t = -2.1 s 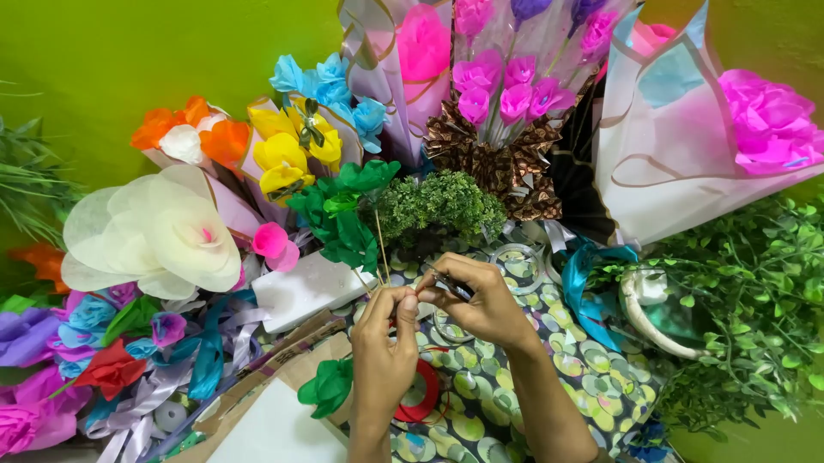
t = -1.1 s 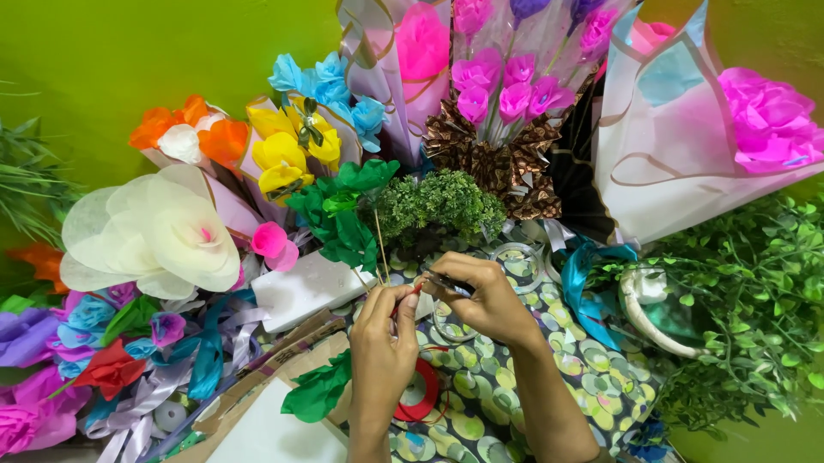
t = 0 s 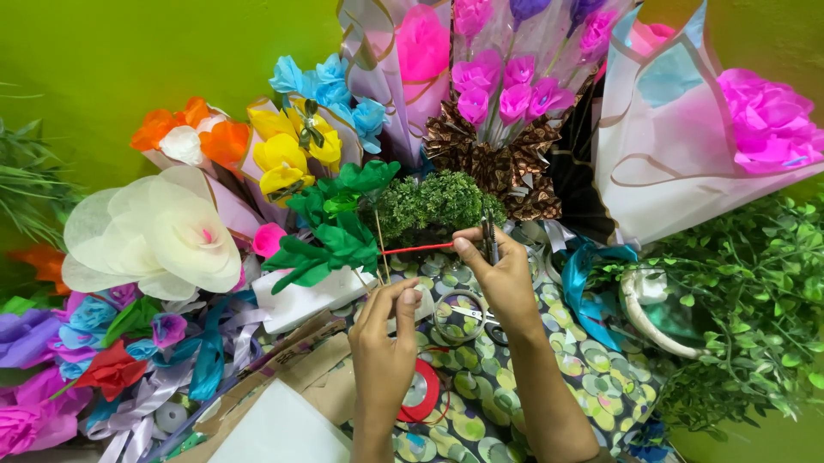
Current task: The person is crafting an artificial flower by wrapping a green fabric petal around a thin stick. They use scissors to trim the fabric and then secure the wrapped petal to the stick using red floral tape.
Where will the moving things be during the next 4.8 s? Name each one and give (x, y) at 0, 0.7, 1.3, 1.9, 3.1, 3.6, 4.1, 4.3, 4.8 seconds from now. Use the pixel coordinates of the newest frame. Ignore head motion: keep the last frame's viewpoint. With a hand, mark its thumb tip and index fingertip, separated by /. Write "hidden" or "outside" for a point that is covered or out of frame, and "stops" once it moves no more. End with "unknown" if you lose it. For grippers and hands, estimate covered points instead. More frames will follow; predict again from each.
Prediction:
green flower with red-wrapped stem: (309, 261) (262, 287) (334, 409) (317, 414) stops
green flower on bare wooden stick: (369, 176) (369, 176) (369, 176) (369, 176) (369, 176) (369, 176) (407, 229) (402, 223) (464, 182)
slim dark metal cutter: (491, 240) (441, 273) (417, 334) (521, 320) (534, 327) stops
small whitish foam block: (420, 304) (420, 304) (420, 304) (420, 304) (420, 304) (387, 315) (392, 317) (392, 319) (395, 304)
left hand: (409, 295)/(418, 285) (377, 280)/(388, 273) (306, 307)/(328, 310) outside/(199, 441) (308, 320)/(321, 328) (391, 320)/(370, 306) (390, 322)/(379, 300) (392, 321)/(379, 302) (390, 320)/(374, 307)
right hand: (456, 240)/(454, 239) (416, 288)/(416, 283) (413, 341)/(408, 328) (514, 324)/(524, 308) (387, 441)/(380, 445) (392, 290)/(384, 274) (404, 296)/(403, 297) (402, 292)/(402, 295) (420, 277)/(413, 277)

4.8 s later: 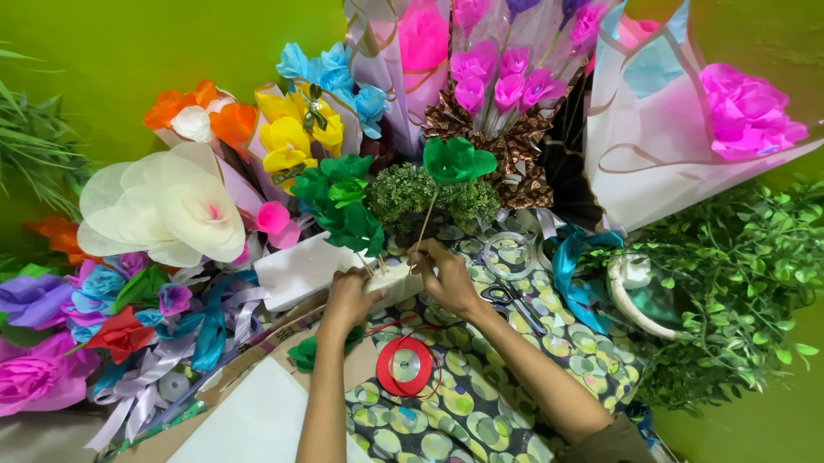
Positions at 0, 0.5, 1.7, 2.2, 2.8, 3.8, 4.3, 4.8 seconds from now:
green flower on bare wooden stick: (457, 162) (458, 162) (373, 202) (405, 203) (326, 219) (341, 223) (318, 224) (317, 225)
thin white tape roll: hidden hidden hidden hidden (451, 296) (464, 327) stops
strip of red ribbon: hidden hidden (434, 319) (431, 329) (397, 321) (401, 324) (392, 320) (391, 320)
left hand: (385, 301)/(370, 289) (405, 282)/(403, 274) (390, 288)/(397, 269) (415, 297)/(413, 289) (349, 300)/(353, 307) (356, 298)/(356, 313) (342, 299)/(345, 307) (343, 300)/(345, 309)
right hand: (414, 256)/(408, 257) (426, 271)/(418, 272) (422, 295)/(415, 288) (416, 299)/(415, 292) (470, 286)/(473, 274) (532, 299)/(532, 271) (503, 312)/(492, 287) (505, 303)/(492, 276)

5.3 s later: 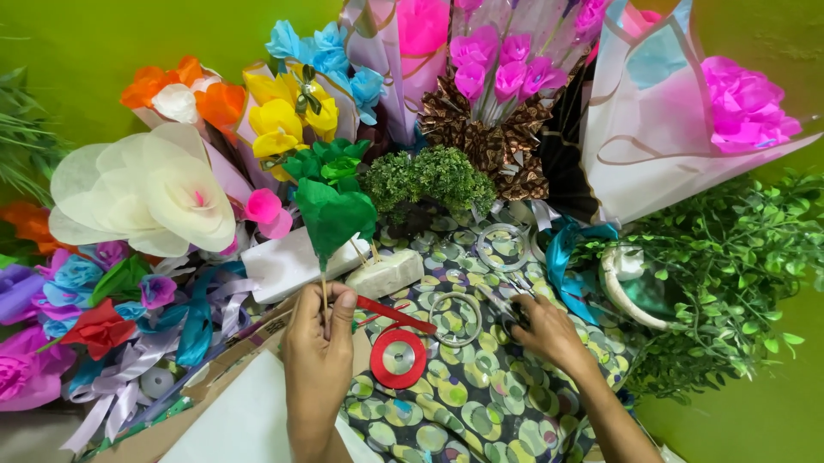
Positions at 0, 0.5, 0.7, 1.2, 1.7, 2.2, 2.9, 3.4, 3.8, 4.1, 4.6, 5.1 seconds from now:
green flower on bare wooden stick: (333, 216) (361, 213) (353, 214) (355, 231) (358, 232) (383, 235) (444, 271) stops
black-handled scissors: (503, 309) (506, 316) (507, 319) stops
thin white tape roll: (455, 319) (464, 321) (489, 306) (464, 291) (472, 268) (456, 278) (453, 279) (453, 309) (449, 285) (443, 291) (440, 294) (454, 295)
strip of red ribbon: (395, 315) (410, 318) (406, 318) (404, 325) (410, 323) (412, 332) hidden hidden hidden hidden hidden hidden
left hand: (348, 294)/(350, 307) (367, 286)/(369, 295) (361, 284)/(362, 296) (367, 284)/(353, 311) (371, 284)/(362, 305) (386, 288)/(378, 303) (435, 294)/(425, 251) (436, 277)/(445, 272) (422, 269)/(433, 264) (437, 281)/(436, 275) (434, 287)/(431, 285) (441, 291)/(448, 304)
right hand: (511, 330)/(512, 300) (485, 312)/(478, 302) (501, 304)/(493, 299) (481, 284)/(476, 255) (477, 294)/(494, 251) (482, 292)/(484, 263) (480, 278)/(477, 259) (458, 287)/(449, 270) (468, 280)/(455, 281) (442, 286)/(435, 284) (441, 288)/(434, 291) (472, 272)/(461, 285)

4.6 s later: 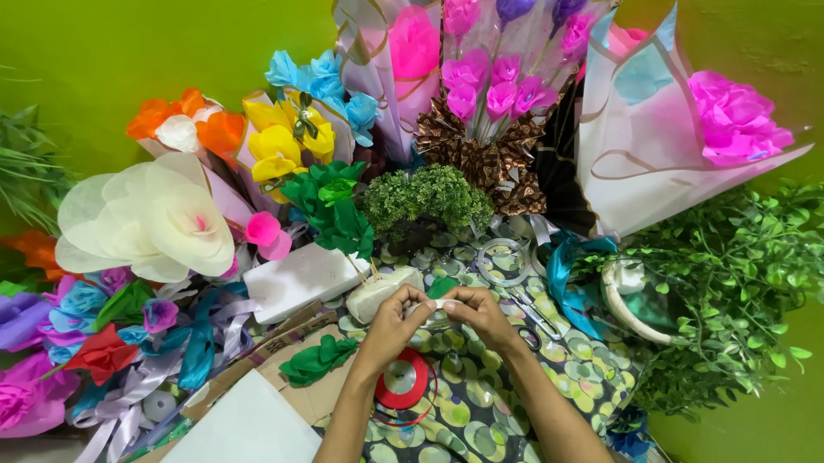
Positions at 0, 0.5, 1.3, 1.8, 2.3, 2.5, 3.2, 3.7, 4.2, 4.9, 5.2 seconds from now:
thin white tape roll: (439, 310) (457, 307) (449, 288) (452, 271) (448, 237) (434, 222) (419, 207) (417, 210) (421, 209) (421, 217) (427, 218)
left hand: (433, 303)/(431, 301) (440, 307)/(448, 320) (430, 295)/(439, 289) (431, 284)/(436, 273) (446, 277)/(444, 260) (435, 279)/(435, 270) (441, 282)/(432, 280) (441, 283)/(433, 290) (434, 287)/(434, 287) (422, 280)/(424, 289) (428, 285)/(431, 287)
right hand: (441, 303)/(434, 307) (472, 287)/(462, 300) (465, 296)/(455, 308) (439, 305)/(431, 304) (449, 283)/(432, 290) (443, 286)/(428, 288) (437, 291)/(427, 298) (437, 295)/(428, 305) (439, 301)/(430, 300) (438, 301)/(434, 295) (442, 298)/(437, 295)

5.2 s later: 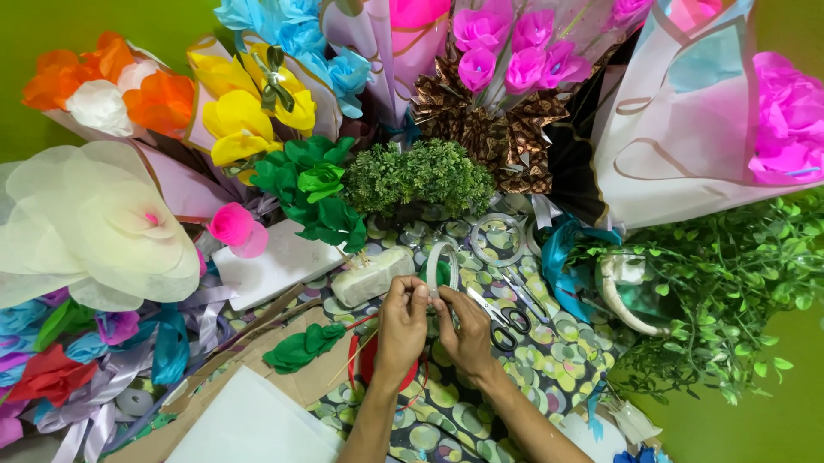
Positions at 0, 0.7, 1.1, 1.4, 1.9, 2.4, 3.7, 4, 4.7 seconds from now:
green flower on bare wooden stick: (442, 271) (442, 271) (442, 271) (442, 271) (442, 271) (432, 273) (371, 235) (443, 236) (446, 248)
thin white tape roll: (443, 270) (460, 342) (472, 348) (486, 356) (486, 356) (486, 356) (486, 356) hidden hidden
strip of red ribbon: hidden hidden hidden hidden hidden hidden hidden (451, 342) (467, 300)
left hand: (423, 286)/(426, 287) (381, 265)/(385, 266) (407, 251)/(409, 251) (371, 242)/(369, 252) (398, 264)/(407, 270) (400, 304)/(405, 295) (371, 289)/(376, 281) (427, 293)/(430, 274) (434, 305)/(438, 285)
right hand: (438, 299)/(433, 294) (476, 311)/(467, 327) (428, 341)/(416, 330) (373, 451)/(372, 456) (354, 432)/(337, 427) (465, 312)/(463, 304) (380, 343)/(369, 341) (460, 302)/(452, 307) (461, 291)/(455, 297)

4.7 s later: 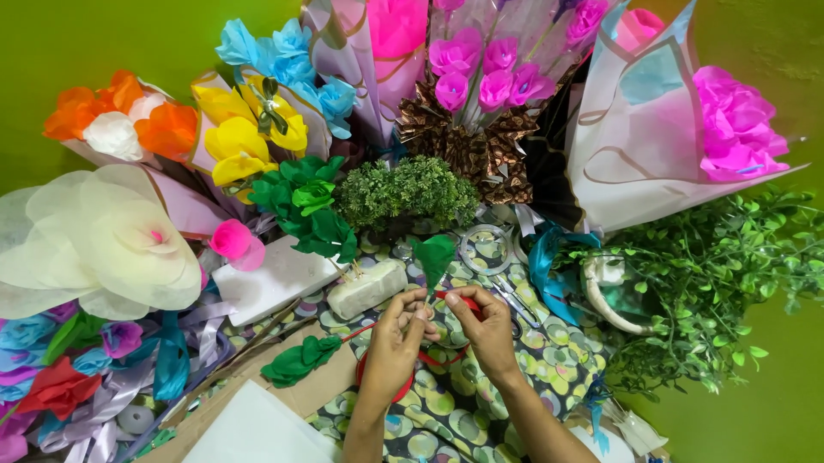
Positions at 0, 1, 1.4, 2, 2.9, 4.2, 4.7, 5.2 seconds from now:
green flower on bare wooden stick: (434, 256) (443, 262) (440, 261) (437, 264) (411, 279) (421, 272) (416, 272) (403, 275)
strip of red ribbon: (456, 304) (435, 369) (439, 372) (462, 340) (435, 381) (452, 311) (447, 309) (441, 308)
left hand: (425, 310)/(428, 292) (433, 313)/(435, 294) (435, 316)/(437, 297) (438, 316)/(436, 292) (391, 293)/(381, 267) (431, 309)/(430, 318) (421, 304)/(430, 314) (422, 304)/(428, 300)
right hand: (449, 296)/(445, 302) (442, 297)/(440, 301) (445, 295)/(443, 303) (441, 300)/(443, 296) (430, 314)/(425, 296) (438, 308)/(436, 305) (438, 306)/(432, 305) (437, 307)/(429, 306)

